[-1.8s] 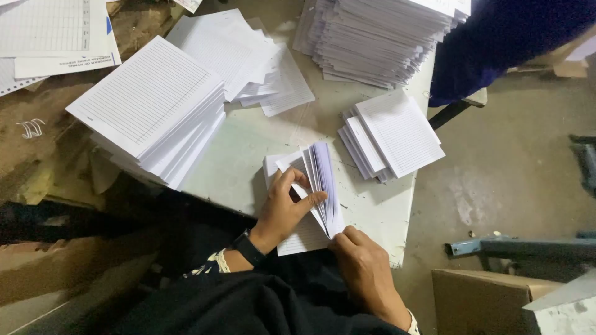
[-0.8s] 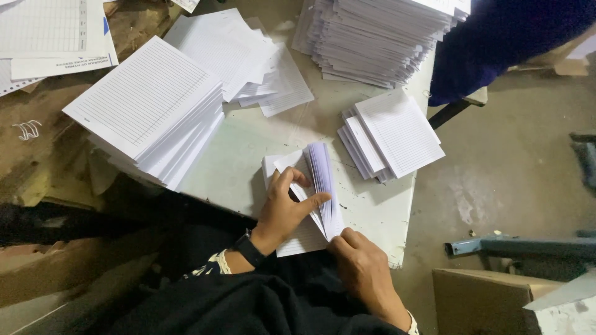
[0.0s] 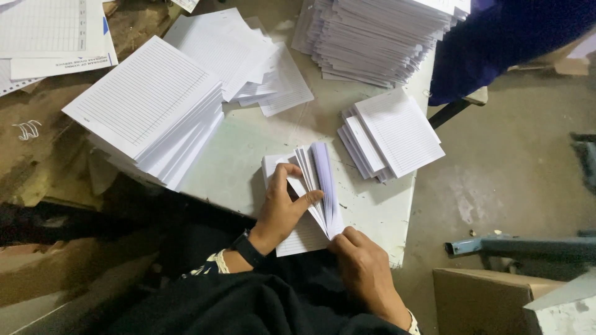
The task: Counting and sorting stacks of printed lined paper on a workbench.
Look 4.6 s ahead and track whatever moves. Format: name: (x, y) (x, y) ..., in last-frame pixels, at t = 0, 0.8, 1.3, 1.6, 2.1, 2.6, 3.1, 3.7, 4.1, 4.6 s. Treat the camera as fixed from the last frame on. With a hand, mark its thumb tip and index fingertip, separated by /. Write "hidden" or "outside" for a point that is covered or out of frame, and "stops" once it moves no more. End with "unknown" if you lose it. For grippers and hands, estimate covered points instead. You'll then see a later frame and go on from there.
left hand: (321, 194)/(299, 177) (326, 195)/(307, 184) (319, 192)/(299, 170) (312, 189)/(308, 179) (325, 195)/(307, 180) (323, 193)/(308, 180) (308, 191)/(311, 180) (324, 194)/(306, 183) (318, 189)/(297, 164) (303, 187)/(309, 179)
right hand: (338, 247)/(336, 252) (339, 246)/(338, 251) (336, 248)/(336, 251) (342, 248)/(336, 253) (343, 250)/(336, 254) (343, 248)/(337, 252) (343, 249)/(336, 253) (346, 247)/(336, 253) (347, 248)/(336, 254) (328, 246)/(351, 250)

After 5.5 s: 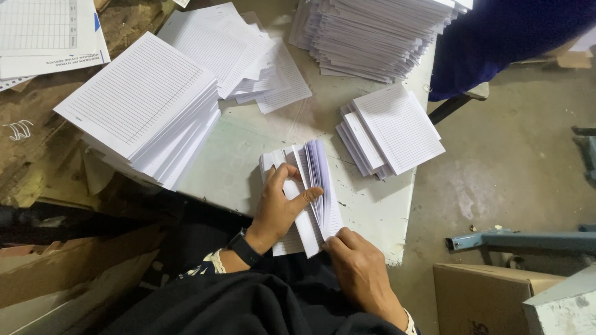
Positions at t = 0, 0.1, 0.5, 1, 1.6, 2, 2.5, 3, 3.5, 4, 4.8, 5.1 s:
left hand: (320, 192)/(300, 180) (321, 191)/(301, 180) (319, 193)/(302, 179) (301, 186)/(286, 155) (322, 192)/(305, 179) (319, 190)/(303, 180) (302, 191)/(311, 168) (323, 192)/(306, 180) (318, 191)/(304, 180) (303, 190)/(307, 162) (322, 193)/(304, 181) (322, 193)/(303, 182)
right hand: (332, 244)/(330, 252) (333, 245)/(330, 252) (332, 245)/(329, 251) (330, 240)/(341, 248) (330, 245)/(329, 253) (329, 245)/(329, 252) (329, 243)/(344, 250) (328, 246)/(330, 252) (328, 247)/(330, 252) (329, 242)/(337, 249) (329, 246)/(327, 251) (331, 247)/(327, 252)

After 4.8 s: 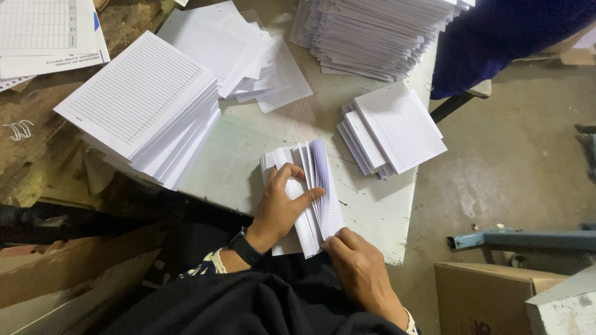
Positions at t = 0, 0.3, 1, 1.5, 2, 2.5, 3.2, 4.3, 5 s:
left hand: (323, 193)/(305, 180) (322, 192)/(304, 181) (304, 187)/(294, 171) (322, 192)/(306, 179) (320, 192)/(306, 179) (302, 188)/(295, 145) (321, 193)/(306, 171) (310, 188)/(309, 166) (318, 193)/(304, 171)
right hand: (330, 246)/(327, 251) (331, 246)/(328, 251) (326, 242)/(344, 246) (329, 245)/(328, 252) (329, 246)/(327, 252) (331, 241)/(340, 246) (329, 245)/(326, 250) stops

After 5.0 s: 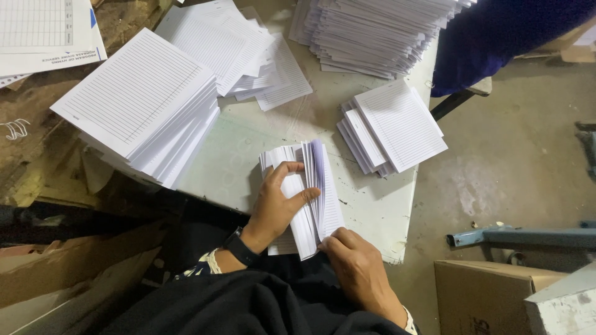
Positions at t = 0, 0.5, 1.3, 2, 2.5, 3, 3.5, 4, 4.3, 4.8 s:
thin batch of lined sheets: hidden hidden hidden hidden hidden hidden hidden hidden (297, 201) (232, 189)
left hand: (318, 191)/(303, 170) (304, 189)/(294, 150) (319, 194)/(304, 172) (311, 187)/(303, 180) (301, 188)/(308, 174) (317, 192)/(303, 177) (308, 187)/(302, 184) (303, 185)/(296, 184) (310, 202)/(288, 150) (207, 198)/(195, 169)
right hand: (328, 246)/(325, 251) (329, 240)/(341, 245) (329, 246)/(325, 251) (324, 249)/(328, 256) (323, 251)/(322, 253) (326, 249)/(322, 251) (326, 249)/(324, 253) (326, 246)/(344, 231) (309, 233)/(314, 201) (266, 229)/(273, 196)

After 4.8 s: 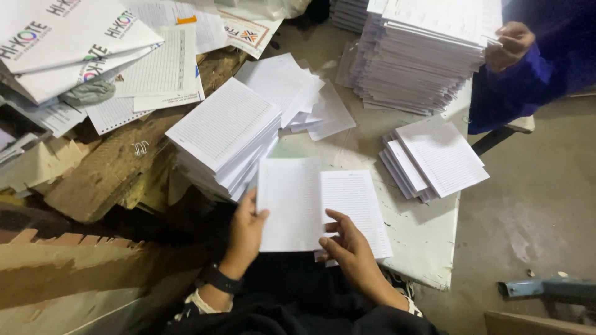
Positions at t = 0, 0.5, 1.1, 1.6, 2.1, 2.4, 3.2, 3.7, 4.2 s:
thin batch of lined sheets: (290, 205) (279, 198) stops
left hand: (267, 212)/(259, 187) (262, 203)/(251, 175) (332, 261)/(325, 223) (369, 229)/(371, 215) (367, 217)/(366, 215) (366, 214)/(365, 214) (361, 208)/(361, 207) (361, 208)/(362, 207) (361, 201)/(360, 201)
right hand: (321, 238)/(325, 212) (389, 261)/(392, 254) (377, 260)/(385, 237) (384, 253)/(388, 251) (385, 254)/(393, 261) (387, 251)/(398, 266) (381, 252)/(392, 259) (378, 250)/(390, 260) (376, 254)/(385, 259)

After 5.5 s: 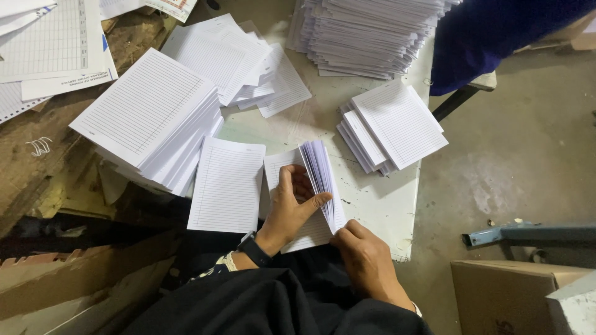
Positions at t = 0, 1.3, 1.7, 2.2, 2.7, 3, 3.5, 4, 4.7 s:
left hand: (329, 195)/(307, 175) (323, 190)/(309, 183) (325, 192)/(307, 182) (324, 193)/(305, 184) (321, 190)/(302, 182) (313, 189)/(281, 150) (326, 193)/(307, 184) stops

